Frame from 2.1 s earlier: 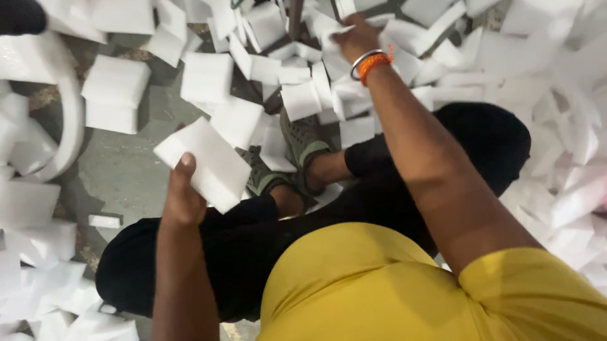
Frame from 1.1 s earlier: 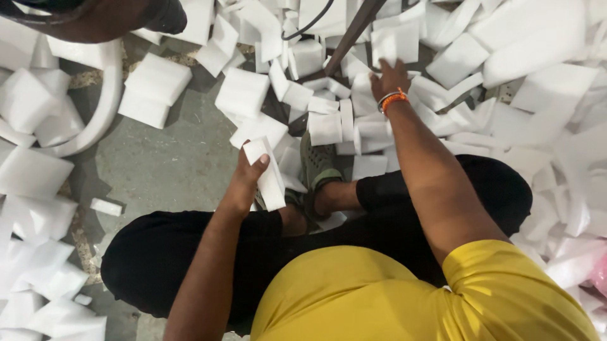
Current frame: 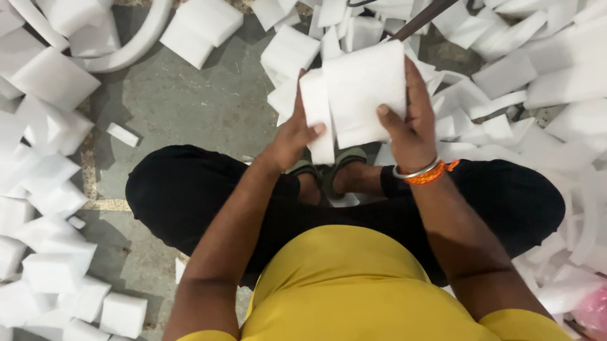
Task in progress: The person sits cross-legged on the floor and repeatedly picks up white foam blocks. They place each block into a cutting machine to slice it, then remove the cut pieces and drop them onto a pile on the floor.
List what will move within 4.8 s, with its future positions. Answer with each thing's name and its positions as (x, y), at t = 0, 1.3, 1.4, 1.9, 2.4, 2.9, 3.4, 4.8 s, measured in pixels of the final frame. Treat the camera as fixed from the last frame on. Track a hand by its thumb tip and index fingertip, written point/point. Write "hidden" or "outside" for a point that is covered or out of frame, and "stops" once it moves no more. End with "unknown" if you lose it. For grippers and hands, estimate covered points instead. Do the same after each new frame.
flat white foam slab: (317, 114) outside outside outside (295, 60) (296, 79) (283, 58) outside
L-shaped white foam piece: (366, 93) outside outside outside (341, 51) (343, 63) (335, 51) outside
left hand: (327, 125)/(302, 72) outside outside outside (279, 46)/(275, 9) (305, 123)/(275, 45) (304, 94)/(274, 39) outside
right hand: (376, 108)/(401, 59) outside outside outside (356, 44)/(367, 11) (368, 47)/(358, 28) (367, 62)/(385, 11) outside

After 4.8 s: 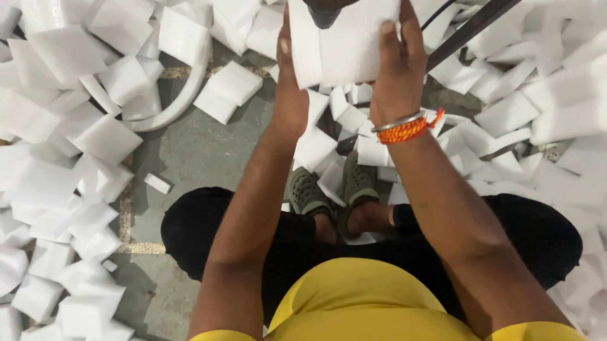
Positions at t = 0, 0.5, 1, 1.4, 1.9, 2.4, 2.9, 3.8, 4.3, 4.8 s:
flat white foam slab: (305, 49) (305, 117) (310, 146) (316, 160) (314, 147) (301, 128) (275, 91) (259, 116) (287, 117) (288, 140)
L-shaped white foam piece: (356, 45) (346, 107) (352, 136) (361, 158) (362, 148) (353, 135) (326, 82) (311, 111) (331, 141) (339, 119)
left hand: (284, 50)/(291, 16) (296, 122)/(292, 94) (334, 191)/(295, 120) (293, 146)/(314, 143) (326, 177)/(306, 123) (299, 150)/(299, 128) (273, 117)/(274, 105) (284, 134)/(271, 118) (298, 141)/(275, 115) (287, 140)/(299, 128)
right hand: (388, 27)/outside (364, 111)/(372, 81) (387, 128)/(366, 116) (373, 148)/(379, 117) (374, 136)/(373, 123) (372, 128)/(375, 112) (357, 58)/(349, 34) (336, 147)/(359, 94) (359, 146)/(373, 122) (353, 159)/(366, 143)

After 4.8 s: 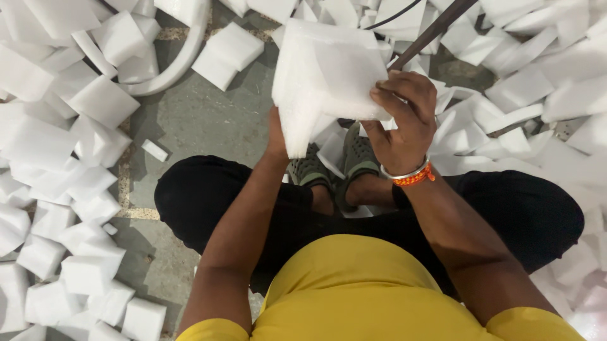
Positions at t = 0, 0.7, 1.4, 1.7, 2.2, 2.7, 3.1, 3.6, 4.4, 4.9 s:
flat white foam slab: (292, 95) (284, 105) (293, 92) (301, 79) (292, 68) (295, 67) (301, 82) (318, 89) (339, 91) (310, 74)
L-shaped white foam piece: (346, 74) (336, 94) (339, 72) (346, 85) (339, 88) (342, 87) (352, 83) (363, 94) (380, 89) (354, 82)
left hand: (290, 99)/(303, 88) (282, 97)/(299, 89) (267, 90)/(281, 74) (298, 97)/(258, 66) (291, 85)/(283, 82) (296, 86)/(286, 81) (312, 98)/(294, 76) (322, 129)/(307, 79) (339, 138)/(347, 128) (304, 107)/(293, 89)
right hand: (360, 113)/(374, 91) (346, 133)/(357, 134) (357, 114)/(374, 96) (360, 102)/(374, 85) (349, 107)/(368, 80) (356, 104)/(370, 82) (366, 98)/(378, 79) (366, 106)/(390, 91) (382, 92)/(394, 73) (376, 100)/(389, 74)

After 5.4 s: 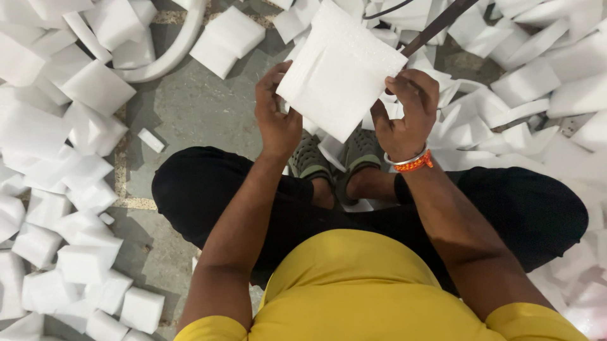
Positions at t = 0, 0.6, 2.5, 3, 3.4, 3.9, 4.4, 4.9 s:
flat white foam slab: (313, 62) (112, 123) hidden hidden hidden hidden hidden hidden
L-shaped white foam piece: (356, 76) (151, 122) hidden hidden hidden hidden hidden hidden
flat white foam slab: hidden hidden (281, 105) (236, 118) (246, 106) (255, 93) (277, 106) (275, 103)
L-shaped white foam piece: hidden hidden hidden (592, 99) (530, 98) (441, 96) (383, 102) (384, 104)
left hand: (304, 95)/(284, 72) (111, 145)/(99, 154) (270, 113)/(274, 91) (228, 132)/(222, 108) (237, 118)/(233, 89) (244, 111)/(241, 78) (263, 121)/(265, 93) (266, 118)/(263, 87)
right hand: (377, 98)/(388, 77) (349, 102)/(352, 83) unknown

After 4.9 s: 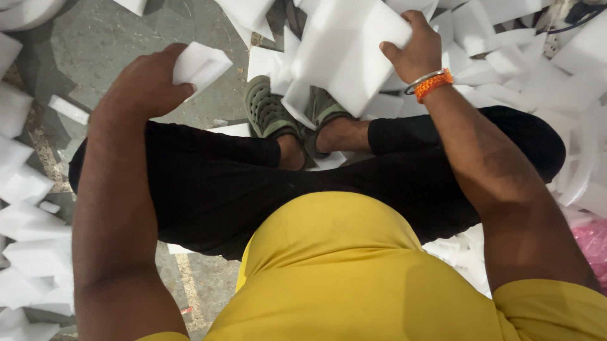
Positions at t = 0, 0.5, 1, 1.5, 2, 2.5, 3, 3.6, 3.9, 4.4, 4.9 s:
flat white foam slab: (201, 66) (202, 63) (203, 64) (206, 60) (276, 21) (290, 18) (317, 29) (257, 1) (244, 29) (283, 64) (287, 61)
L-shaped white foam piece: (349, 47) (362, 46) (373, 17) (375, 10) (321, 77) (334, 87) (363, 107) (334, 66) (394, 27) (348, 55) (350, 64)
left hand: (191, 90)/(179, 43) (191, 87)/(179, 40) (191, 87)/(178, 42) (199, 79)/(177, 32) (275, 53)/(245, 13) (295, 66)/(261, 17) (296, 82)/(292, 30) (266, 39)/outside (201, 23)/outside (268, 53)/(268, 8) (314, 83)/(265, 1)
right hand: (382, 45)/(402, 18) (390, 45)/(402, 17) (381, 40)/(406, 16) (390, 27)/outside (362, 69)/(373, 25) (372, 52)/(386, 7) (405, 47)/(378, 18) (368, 122)/(348, 57) (414, 63)/(427, 28) (354, 97)/(396, 10) (367, 79)/(395, 19)

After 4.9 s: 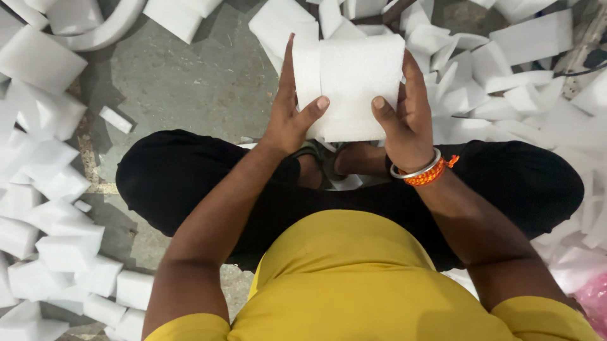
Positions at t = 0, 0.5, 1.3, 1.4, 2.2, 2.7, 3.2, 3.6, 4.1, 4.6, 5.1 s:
flat white foam slab: (307, 83) (303, 42) outside outside (285, 41) (295, 46) (301, 66) (301, 66) (293, 22) outside outside
L-shaped white foam piece: (360, 87) (353, 45) outside outside (337, 32) (354, 54) (355, 58) (352, 62) (348, 15) outside outside
left hand: (330, 102)/(292, 37) (288, 31)/(312, 23) outside outside (269, 33)/outside (318, 93)/(267, 3) (308, 63)/(280, 21) (291, 57)/(278, 30) (277, 18)/outside outside outside
right hand: (374, 100)/(399, 52) (375, 39)/(369, 8) outside outside (346, 33)/outside (398, 15)/outside (357, 66)/outside (356, 65)/(380, 3) (364, 4)/outside outside outside

